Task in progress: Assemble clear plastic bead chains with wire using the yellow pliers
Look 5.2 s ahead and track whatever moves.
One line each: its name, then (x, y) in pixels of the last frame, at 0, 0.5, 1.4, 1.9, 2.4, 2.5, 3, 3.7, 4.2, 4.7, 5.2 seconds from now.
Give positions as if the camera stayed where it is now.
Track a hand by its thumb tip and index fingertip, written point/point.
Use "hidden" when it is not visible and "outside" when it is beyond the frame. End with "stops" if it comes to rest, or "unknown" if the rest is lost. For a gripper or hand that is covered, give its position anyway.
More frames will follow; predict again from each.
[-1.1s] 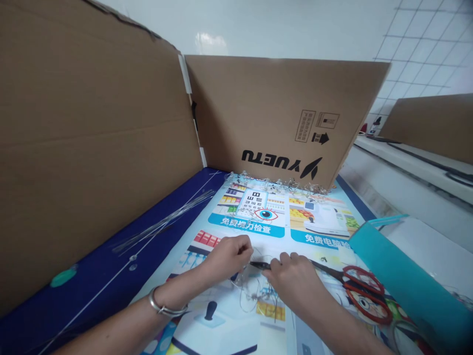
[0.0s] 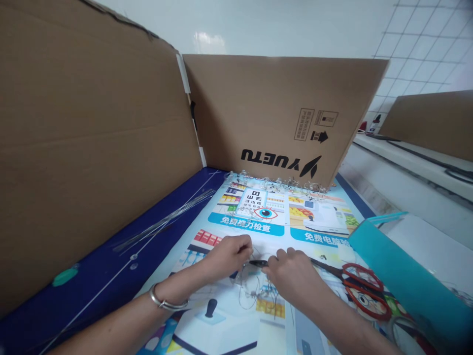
yellow-handled pliers with dark jaws: (265, 263) (265, 264) (267, 263) (267, 262) (266, 263) (266, 263) (266, 263) (270, 262) (282, 269) (272, 265) (272, 265)
clear bead and wire chain: (251, 286) (251, 283) (247, 281) (247, 282) (247, 281) (247, 281) (247, 283) (248, 284) (250, 288) (246, 291) (245, 294)
left hand: (250, 250)/(249, 257) (247, 251)/(247, 260) (249, 248)/(250, 256) (250, 250)/(249, 257) (250, 251)/(249, 259) (249, 251)/(249, 259) (248, 251)/(250, 260) (250, 251)/(250, 258) (250, 252)/(250, 259) (250, 254)/(258, 257) (251, 267)/(254, 270)
right hand: (268, 268)/(277, 270) (269, 267)/(277, 271) (270, 267)/(278, 270) (269, 267)/(277, 270) (268, 266)/(276, 270) (268, 266)/(277, 271) (268, 267)/(277, 271) (272, 264)/(281, 266) (283, 268)/(296, 273) (273, 265)/(284, 269) (273, 266)/(283, 268)

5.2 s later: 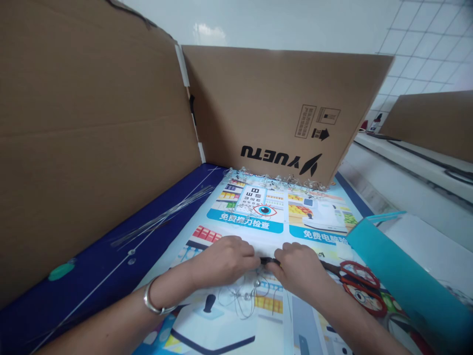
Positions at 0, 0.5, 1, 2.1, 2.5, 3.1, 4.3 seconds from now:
clear bead and wire chain: (244, 290) (243, 290) (243, 280) (243, 281) (244, 282) (240, 283) (242, 276)
left hand: (250, 263)/(253, 267) (249, 265)/(254, 271) (243, 245)/(245, 251) (242, 247)/(247, 249) (240, 247)/(248, 250) (240, 249)/(250, 254) (242, 245)/(250, 250)

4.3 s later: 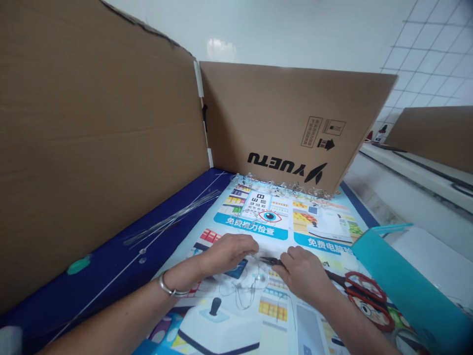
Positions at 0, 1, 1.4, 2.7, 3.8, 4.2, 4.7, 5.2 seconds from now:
yellow-handled pliers with dark jaws: (275, 262) (274, 263) (273, 264) (272, 264) (278, 254) (278, 254) (278, 252) (281, 250)
clear bead and wire chain: (248, 281) (246, 280) (246, 280) (247, 283) (247, 282) (247, 281) (245, 279) (251, 264)
left hand: (249, 250)/(255, 255) (252, 256)/(254, 260) (252, 252)/(254, 258) (253, 253)/(256, 258) (255, 247)/(259, 247) (253, 246)/(258, 245) (249, 238)/(257, 237) (283, 301)/(281, 299)
right hand: (277, 266)/(285, 266) (276, 268)/(283, 268) (274, 269)/(282, 268) (274, 269)/(282, 269) (279, 257)/(286, 259) (279, 257)/(285, 260) (279, 256)/(283, 256) (282, 253)/(282, 252)

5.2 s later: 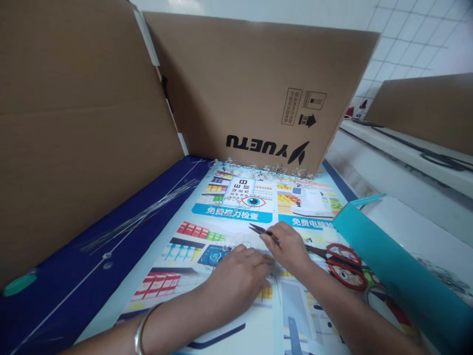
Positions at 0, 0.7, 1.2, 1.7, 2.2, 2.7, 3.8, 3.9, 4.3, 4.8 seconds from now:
yellow-handled pliers with dark jaws: (265, 233) (264, 233) (272, 227) (269, 235) (272, 232) (275, 235) (268, 233) (266, 233) (262, 235) (261, 237)
clear bead and wire chain: (235, 247) (235, 247) (234, 285) (236, 275) (237, 275) (239, 276) (228, 271) stops
left hand: (267, 281)/(266, 280) (261, 284)/(270, 276) (251, 244)/(252, 246) (254, 239)/(252, 243) (258, 237)/(255, 243) (260, 236)/(255, 241) (231, 209)/(232, 215) (232, 210)/(232, 216) (236, 216)/(235, 222) (238, 220)/(236, 225)
right hand: (265, 236)/(267, 234) (264, 238)/(266, 236) (266, 234)/(269, 239) (260, 244)/(262, 248) (262, 241)/(263, 245) (263, 240)/(266, 246) (266, 238)/(269, 232) stops

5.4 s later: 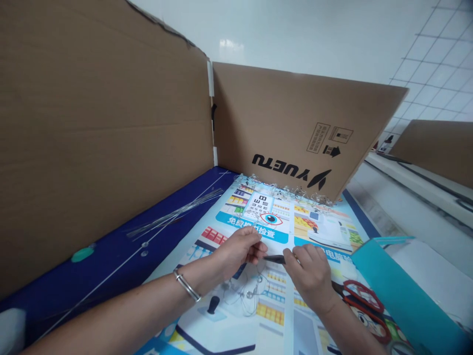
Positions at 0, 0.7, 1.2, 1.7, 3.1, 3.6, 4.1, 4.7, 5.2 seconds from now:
yellow-handled pliers with dark jaws: (279, 259) (279, 262) (282, 268) (282, 264) (273, 269) (272, 270) (272, 269) (273, 269) (274, 274)
left hand: (263, 237)/(259, 240) (267, 238)/(265, 246) (267, 247)/(268, 255) (264, 244)/(262, 250) (265, 249)/(261, 255) (265, 250)/(261, 257) (265, 250)/(260, 257) (266, 246)/(266, 250) (263, 255)/(265, 260)
right hand: (289, 259)/(285, 253) (280, 266)/(286, 266) (280, 273)/(289, 280) (281, 269)/(286, 272) (283, 268)/(279, 261) (284, 269)/(278, 262) (284, 268)/(279, 264) (277, 273)/(282, 275) (276, 280)/(281, 286)

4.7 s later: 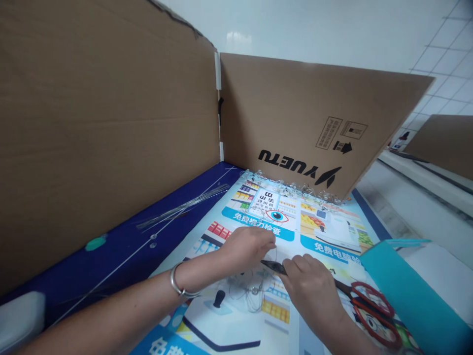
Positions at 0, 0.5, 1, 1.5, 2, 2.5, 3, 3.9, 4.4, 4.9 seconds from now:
yellow-handled pliers with dark jaws: (279, 267) (280, 273) (280, 268) (284, 263) (285, 261) (290, 270) (287, 276) stops
left hand: (272, 244)/(272, 248) (269, 252)/(271, 258) (265, 242)/(263, 247) (269, 245)/(269, 250) (262, 244)/(265, 244) (259, 262)/(261, 249) (256, 268)/(257, 263) (255, 269)/(257, 264) (255, 269)/(260, 265) (255, 265)/(260, 259)
right hand: (283, 271)/(288, 274) (281, 278)/(286, 285) (278, 272)/(283, 275) (280, 266)/(288, 275) (283, 265)/(288, 269) (290, 274)/(293, 273) (289, 279)/(291, 275) (292, 279)/(291, 272) (295, 276)/(291, 270) (299, 277)/(293, 270)

